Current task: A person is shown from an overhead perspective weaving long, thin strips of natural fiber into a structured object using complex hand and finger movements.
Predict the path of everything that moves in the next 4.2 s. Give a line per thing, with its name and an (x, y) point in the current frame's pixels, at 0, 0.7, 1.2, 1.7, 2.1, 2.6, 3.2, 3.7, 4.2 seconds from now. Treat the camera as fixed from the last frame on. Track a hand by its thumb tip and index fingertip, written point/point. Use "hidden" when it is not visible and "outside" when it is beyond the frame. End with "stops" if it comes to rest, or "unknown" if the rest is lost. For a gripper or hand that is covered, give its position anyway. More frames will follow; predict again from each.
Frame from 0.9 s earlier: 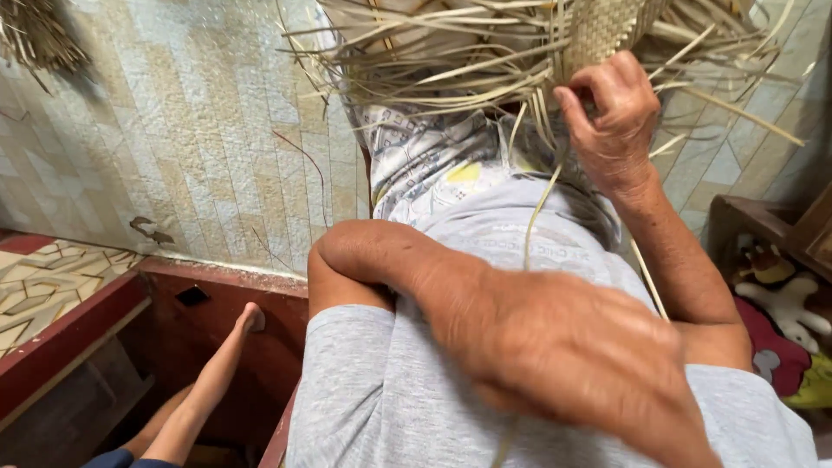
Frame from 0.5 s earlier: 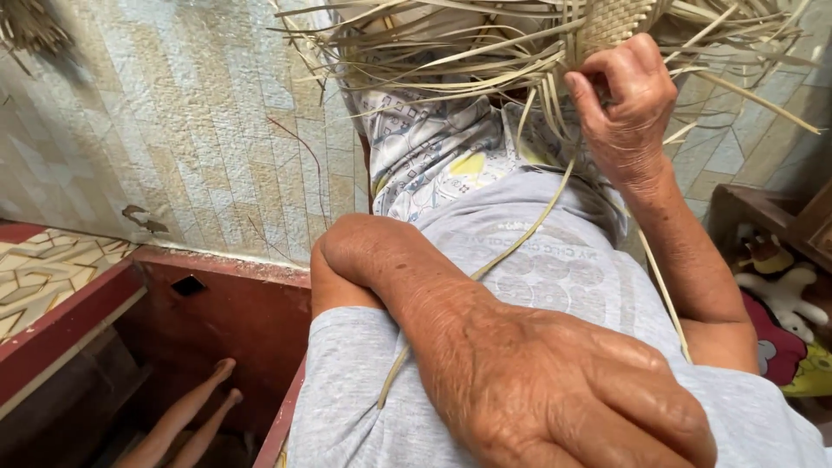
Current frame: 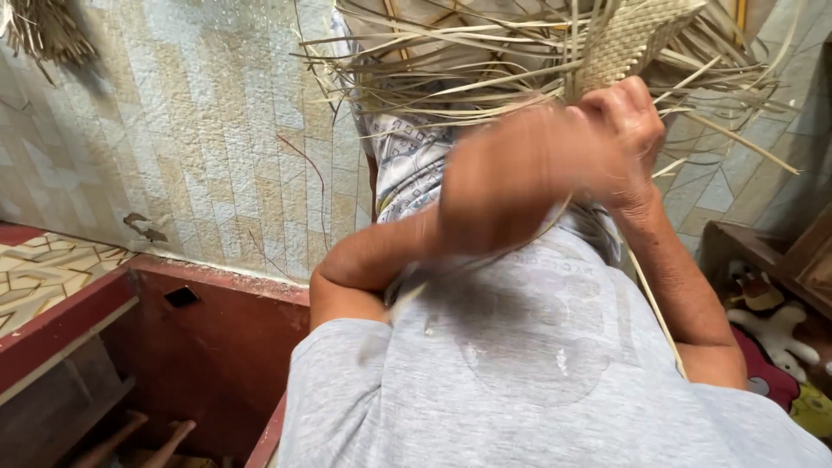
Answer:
woven palm-leaf piece with loose strips: (616, 52) (616, 63) (607, 69) (608, 64) (613, 61) (623, 63) (626, 86) (630, 81) (631, 70)
left hand: (618, 245)/(600, 229) (550, 100)/(547, 104) (564, 100)/(555, 104) (560, 101)/(565, 104) (561, 94)/(558, 90) (562, 98)/(564, 103) (570, 102)/(578, 94) (578, 115)/(577, 106) (562, 117)/(576, 111)
right hand: (570, 103)/(584, 112) (576, 115)/(585, 120) (583, 83)/(577, 60) (571, 80)/(572, 83) (569, 78)/(572, 82) (562, 116)/(560, 110) (595, 137)/(582, 130) (584, 135)/(591, 139) (596, 121)/(574, 100)

